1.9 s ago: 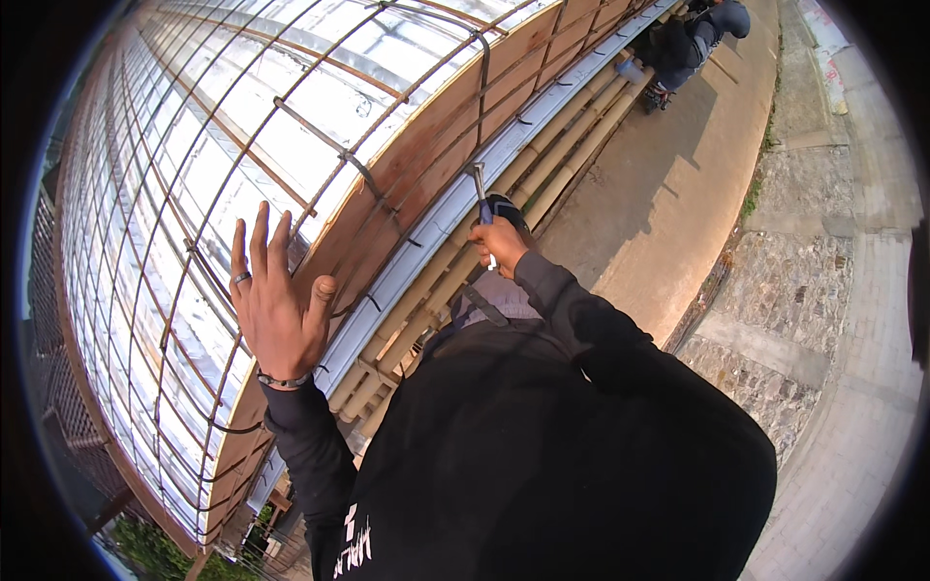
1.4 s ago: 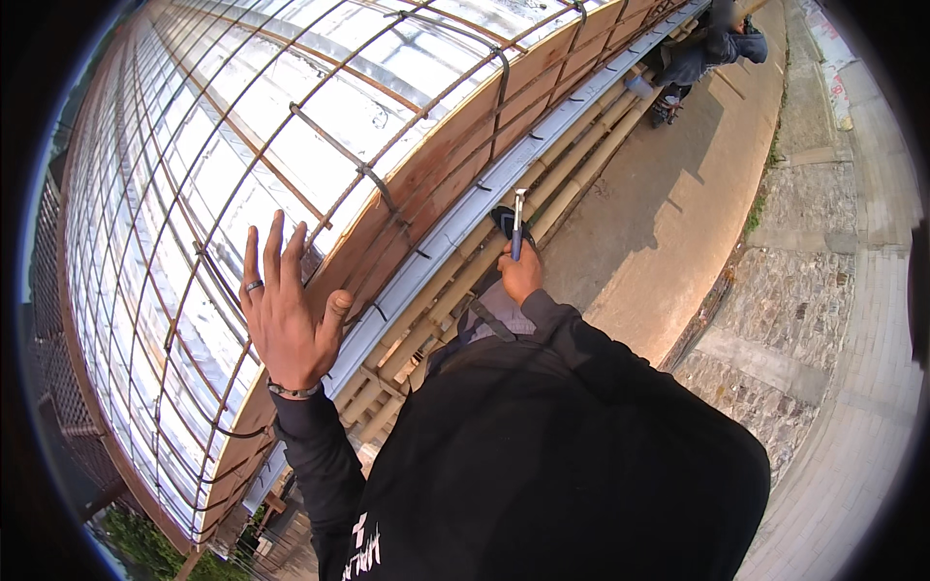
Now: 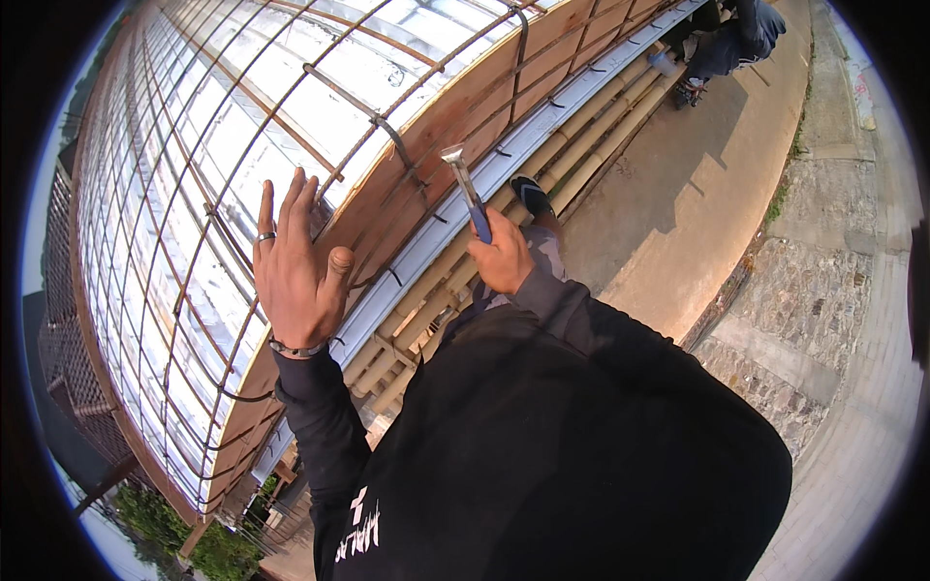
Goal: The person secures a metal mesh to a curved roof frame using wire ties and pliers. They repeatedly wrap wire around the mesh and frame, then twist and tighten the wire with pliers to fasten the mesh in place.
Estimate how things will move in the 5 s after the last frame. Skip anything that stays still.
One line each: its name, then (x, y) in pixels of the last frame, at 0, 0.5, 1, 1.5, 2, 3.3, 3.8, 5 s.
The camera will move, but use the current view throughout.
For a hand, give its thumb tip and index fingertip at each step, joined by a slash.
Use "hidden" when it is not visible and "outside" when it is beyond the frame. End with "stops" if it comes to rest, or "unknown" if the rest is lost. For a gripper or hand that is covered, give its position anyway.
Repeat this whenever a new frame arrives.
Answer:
blue-handled pliers: (469, 196) (496, 183) (445, 193) (451, 205) (462, 200) (325, 31) stops
left hand: (356, 246)/(312, 185) (350, 245)/(310, 187) (347, 242)/(303, 181) (337, 253)/(312, 183) (346, 242)/(311, 183) (303, 208)/(284, 206) (294, 244)/(260, 242) (99, 110)/(94, 115)
right hand: (474, 241)/(479, 234) (491, 233)/(497, 229) (458, 236)/(466, 239) (457, 246)/(462, 247) (466, 246)/(474, 247) outside outside outside

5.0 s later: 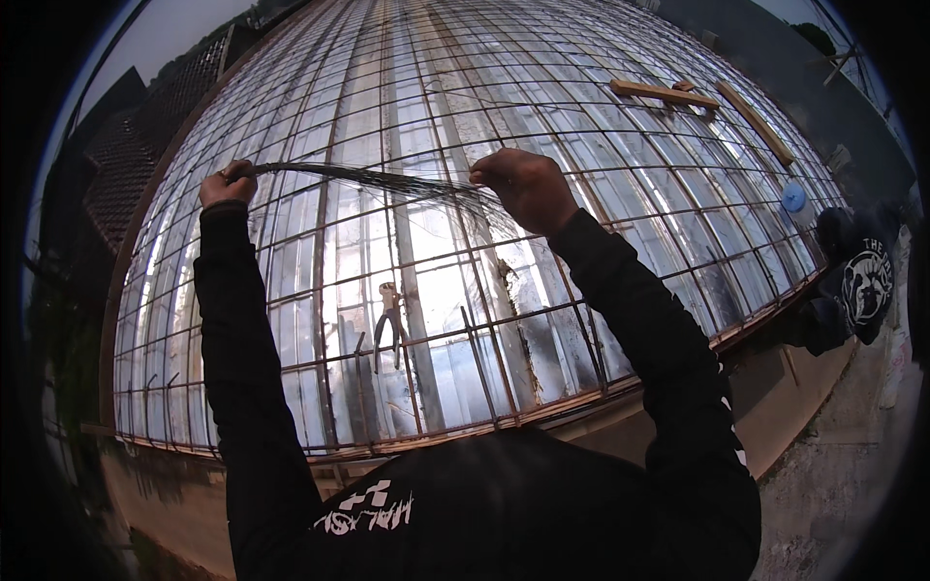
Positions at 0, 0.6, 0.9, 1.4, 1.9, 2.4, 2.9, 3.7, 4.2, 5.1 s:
bundle of thin dark tie wires: (356, 176) (371, 172) (376, 177) (369, 176) (367, 181) (342, 184) (344, 160) (311, 144) (338, 135) (367, 110)
single strand of tie wire: hidden hidden hidden hidden hidden hidden hidden (565, 211) (519, 199) (567, 195)
left hand: (227, 169)/(221, 172) (232, 168)/(231, 166) (236, 163)/(237, 161) (224, 166)/(229, 162) (227, 166)/(234, 160) (221, 137)/(216, 139) (240, 96)/(239, 96) (204, 84)/(208, 80) (213, 85)/(225, 74) (195, 87)/(211, 75)
right hand: (479, 182)/(477, 172) (552, 190)/(544, 187) (521, 229)/(520, 206) (513, 210)/(516, 202) (532, 216)/(535, 216) (524, 260)/(558, 277) (525, 234)/(538, 277) (590, 224)/(611, 285) (552, 205)/(570, 262) (691, 136)/(695, 132)

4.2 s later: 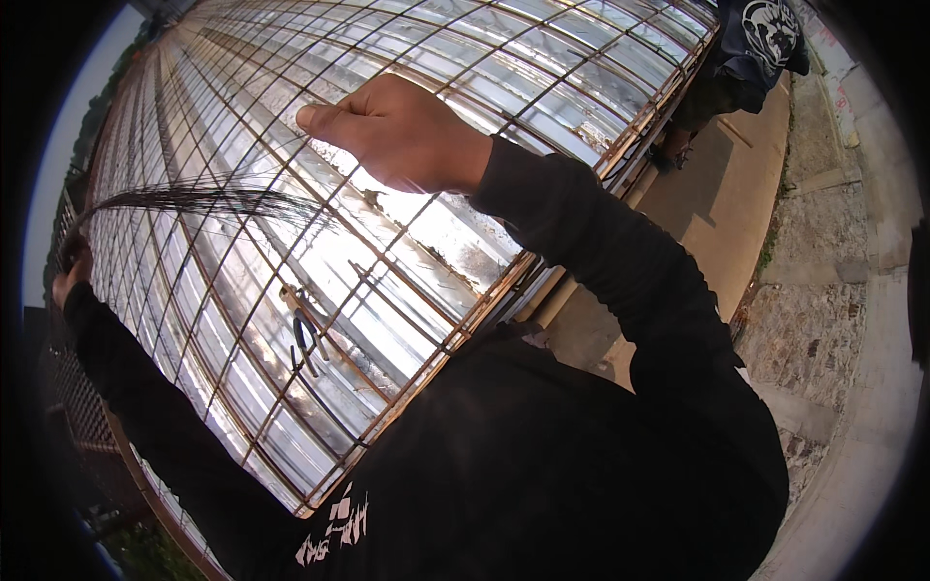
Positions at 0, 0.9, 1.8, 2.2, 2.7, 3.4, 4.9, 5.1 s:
bundle of thin dark tie wires: (182, 199) (190, 158) (192, 135) (199, 180) (184, 220) (180, 390) (221, 278) (214, 258)
single strand of tie wire: (269, 142) (343, 93) (478, 44) (642, 45) (517, 120) (384, 178) hidden hidden
left hand: (66, 262)/(68, 245) (58, 278)/(60, 256) (59, 268)/(61, 246) (64, 291)/(64, 274) (63, 319)/(61, 316) (288, 308)/(333, 290) (171, 308)/(166, 319) (148, 297)/(149, 312)
right hand: (304, 119)/(373, 154) outside outside unknown

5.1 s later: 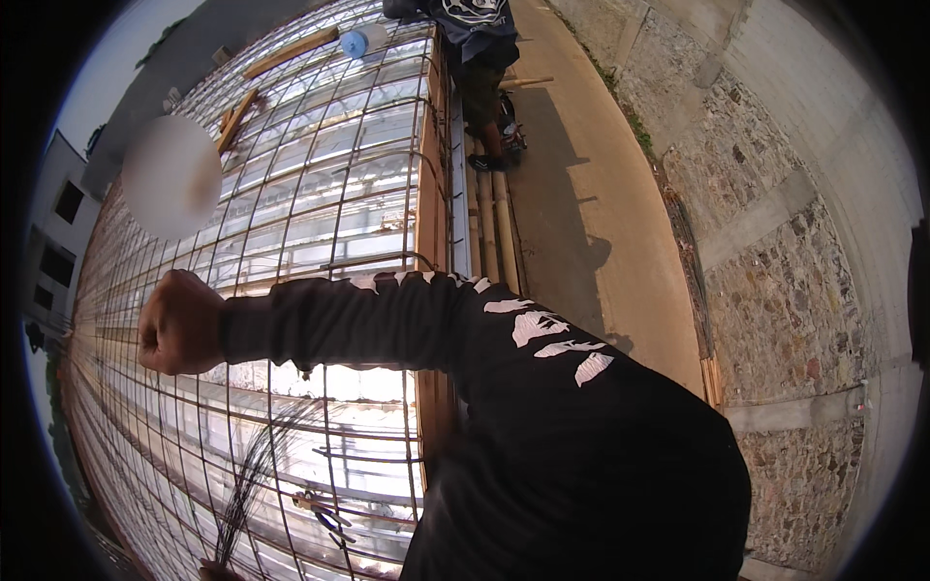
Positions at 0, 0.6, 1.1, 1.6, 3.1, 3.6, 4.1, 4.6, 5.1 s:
bundle of thin dark tie wires: (235, 511) (235, 532) (236, 548) stops
single strand of tie wire: hidden hidden (251, 406) (314, 392) (429, 383) (423, 383) (413, 373) (402, 373) (395, 377)
right hand: (151, 386)/(167, 382) (402, 35)/(409, 36) (230, 361)/(240, 349) (331, 363)/(332, 349) (446, 363)/(452, 360) (442, 357)/(446, 358) (433, 354)/(438, 354) (413, 346)/(411, 345) (401, 345)/(393, 341)

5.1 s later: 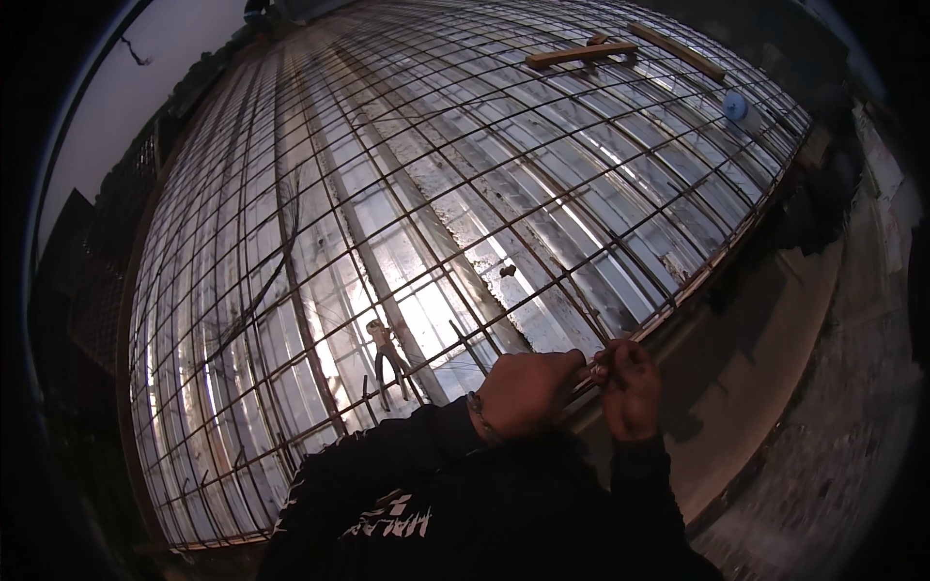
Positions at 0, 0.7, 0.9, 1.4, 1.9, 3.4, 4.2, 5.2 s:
single strand of tie wire: (593, 365) (575, 385) (575, 369) (554, 346) (509, 314) (484, 360) (498, 346) (467, 417)
left hand: (580, 379)/(570, 373) (561, 395)/(562, 396) (559, 376)/(555, 379) (537, 344)/(516, 361) (486, 286)/(447, 318) (417, 342)/(421, 331) (483, 326)/(436, 342) (424, 443)/(401, 410)
right hand: (621, 353)/(615, 342) (591, 372)/(580, 364) (587, 369)/(587, 354) (595, 357)/(588, 360) (549, 345)/(550, 351) (537, 368)/(530, 376) (522, 384)/(511, 377) (491, 411)/(491, 416)

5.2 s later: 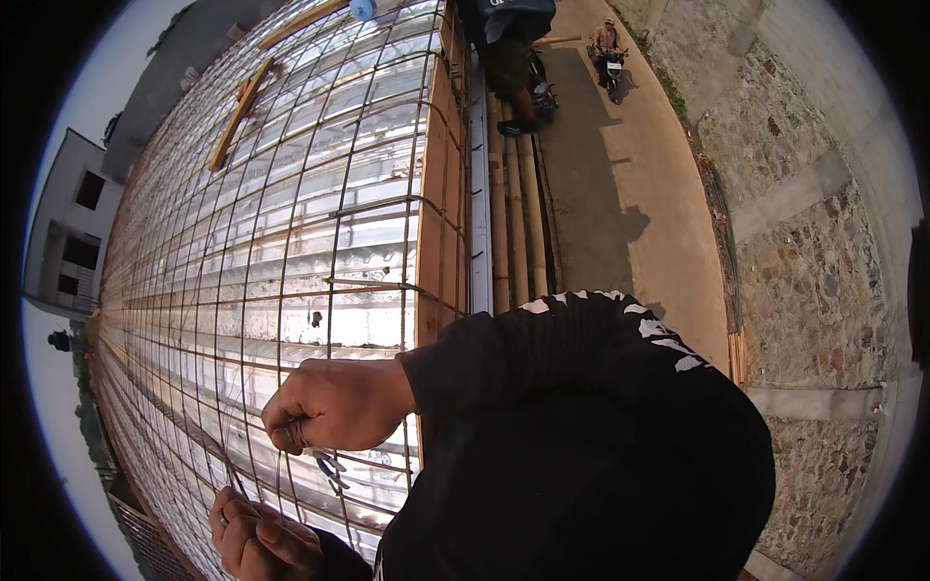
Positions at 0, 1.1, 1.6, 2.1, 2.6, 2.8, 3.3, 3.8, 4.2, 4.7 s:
single strand of tie wire: (273, 472) (223, 459) (239, 423) (245, 468) (240, 402) (244, 407) (190, 399) (233, 514) (191, 407) (208, 465)
left hand: (240, 510)/(238, 501) (165, 445)/(169, 445) (210, 417)/(222, 446) (156, 463)/(186, 480) (224, 442)/(238, 483) (190, 453)/(211, 488) (182, 457)/(208, 483) (152, 469)/(180, 491) (219, 420)/(231, 437) (227, 510)/(255, 519)
right hand: (291, 452)/(306, 451) (296, 509)/(301, 486) (339, 470)/(285, 418) (295, 447)/(307, 439) (222, 323)/(229, 331) (310, 342)/(306, 332) (194, 345)/(214, 344) (317, 515)/(319, 518) (264, 430)/(187, 447) (198, 418)/(199, 412)

